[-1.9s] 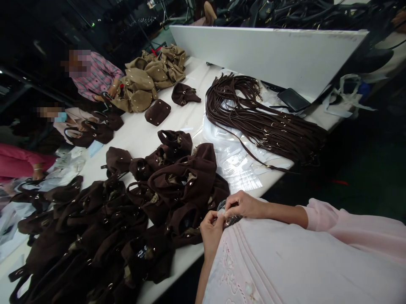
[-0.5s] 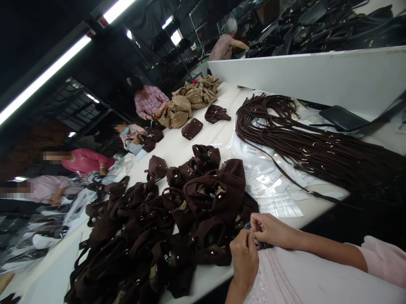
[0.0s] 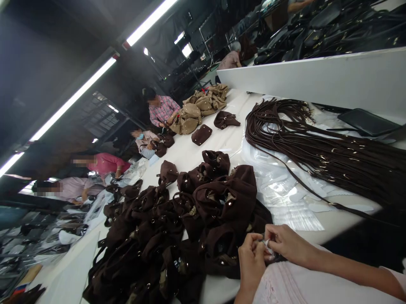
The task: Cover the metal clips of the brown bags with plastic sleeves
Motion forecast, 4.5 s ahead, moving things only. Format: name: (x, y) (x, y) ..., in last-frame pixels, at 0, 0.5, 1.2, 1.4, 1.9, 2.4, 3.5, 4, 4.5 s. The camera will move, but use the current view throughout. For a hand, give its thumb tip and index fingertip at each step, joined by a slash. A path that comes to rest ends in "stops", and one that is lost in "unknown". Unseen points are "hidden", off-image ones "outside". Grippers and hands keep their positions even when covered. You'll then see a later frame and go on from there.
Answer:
coiled brown strap with plastic wrap: (268, 250) (268, 244) (263, 243) (262, 243) (260, 242) (258, 234) (251, 153) (234, 145) (223, 140)
left hand: (264, 242)/(266, 240) (264, 252)/(268, 247) (262, 246)/(262, 251) (262, 245)/(262, 250) (262, 244)/(262, 250) (252, 236)/(254, 246) (202, 160)/(199, 160) (210, 172)/(207, 167) (210, 172)/(206, 166)

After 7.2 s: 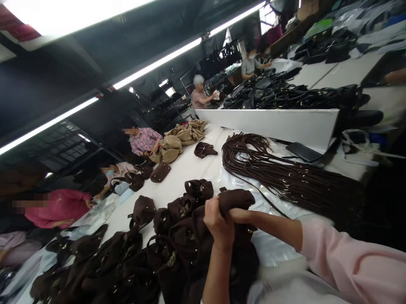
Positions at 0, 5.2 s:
small brown handbag: (232, 207) (204, 239)
brown strap with metal clips: (266, 199) outside
left hand: (221, 207)/(224, 203) outside
right hand: (217, 215)/(216, 216) outside/(243, 300)

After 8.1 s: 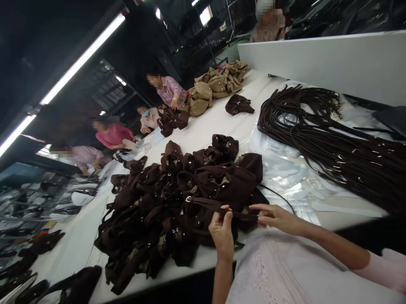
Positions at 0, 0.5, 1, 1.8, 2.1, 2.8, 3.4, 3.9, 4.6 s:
brown strap with metal clips: (232, 213) (238, 213) (252, 225) (252, 221) (252, 219) (256, 222) (247, 205) (243, 205) (250, 204)
clear plastic sleeve: hidden hidden hidden hidden hidden hidden hidden (274, 178) (253, 221)
left hand: (230, 213)/(227, 209) (236, 216)/(237, 212) (246, 211)/(249, 218) (246, 223)/(248, 217) (247, 221)/(247, 222) (258, 225)/(252, 224) (247, 215)/(247, 217) (243, 210)/(243, 211) (241, 205)/(249, 202)
right hand: (257, 218)/(248, 208) (246, 216)/(237, 214) (265, 233)/(261, 235) (268, 229)/(257, 222) (264, 228)/(255, 220) (262, 234)/(255, 223) (273, 187)/(275, 186) (270, 178)/(272, 184) (279, 228)/(271, 231)

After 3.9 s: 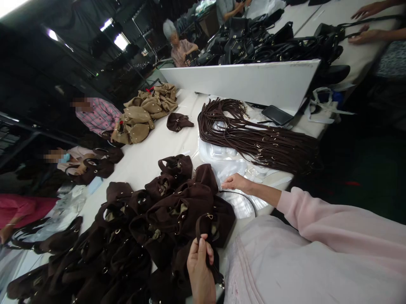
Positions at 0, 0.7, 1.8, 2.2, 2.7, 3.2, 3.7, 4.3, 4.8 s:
brown strap with metal clips: (203, 230) (205, 231) outside outside (169, 253) (193, 225) (194, 233) (188, 227) (216, 225)
clear plastic sleeve: (223, 184) (209, 253) (140, 302) outside (190, 220) (204, 215) (202, 210) (206, 198) (204, 198)
clear plastic sleeve: hidden hidden (183, 239) (166, 180) (224, 143) stops
left hand: (203, 238)/(206, 236) (195, 239)/(204, 227) unknown
right hand: (220, 187)/(224, 190) (228, 252)/(226, 254) (213, 212)/(209, 211) (202, 125)/(197, 123) (207, 255)/(189, 230) (201, 213)/(206, 216) (212, 222)/(208, 224) (214, 205)/(221, 208) (212, 191)/(207, 197)

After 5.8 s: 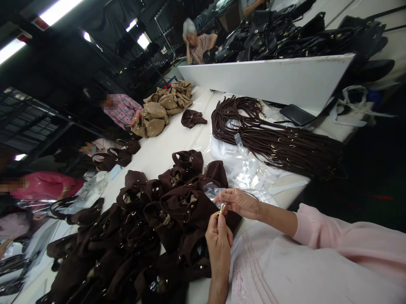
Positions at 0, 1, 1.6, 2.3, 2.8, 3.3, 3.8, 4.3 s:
brown strap with metal clips: (221, 216) (218, 218) (220, 216) (221, 213) (227, 206) (218, 215) (217, 221) (218, 216)
clear plastic sleeve: (214, 194) (215, 197) (216, 198) (217, 196) (218, 193) (220, 196) (224, 205) (222, 204)
left hand: (220, 216)/(226, 214) (222, 214)/(225, 218) (222, 217)/(225, 225) (224, 215)/(225, 220) (231, 221)/(229, 217) (218, 225)/(220, 220) (220, 220)/(215, 216) (224, 219)/(217, 210)
right hand: (220, 195)/(217, 201) (218, 210)/(216, 211) (222, 213)/(221, 213) (223, 212)/(224, 212) (229, 186)/(227, 186) (221, 206)/(223, 209) (220, 210)/(222, 218) (220, 210)/(223, 215)

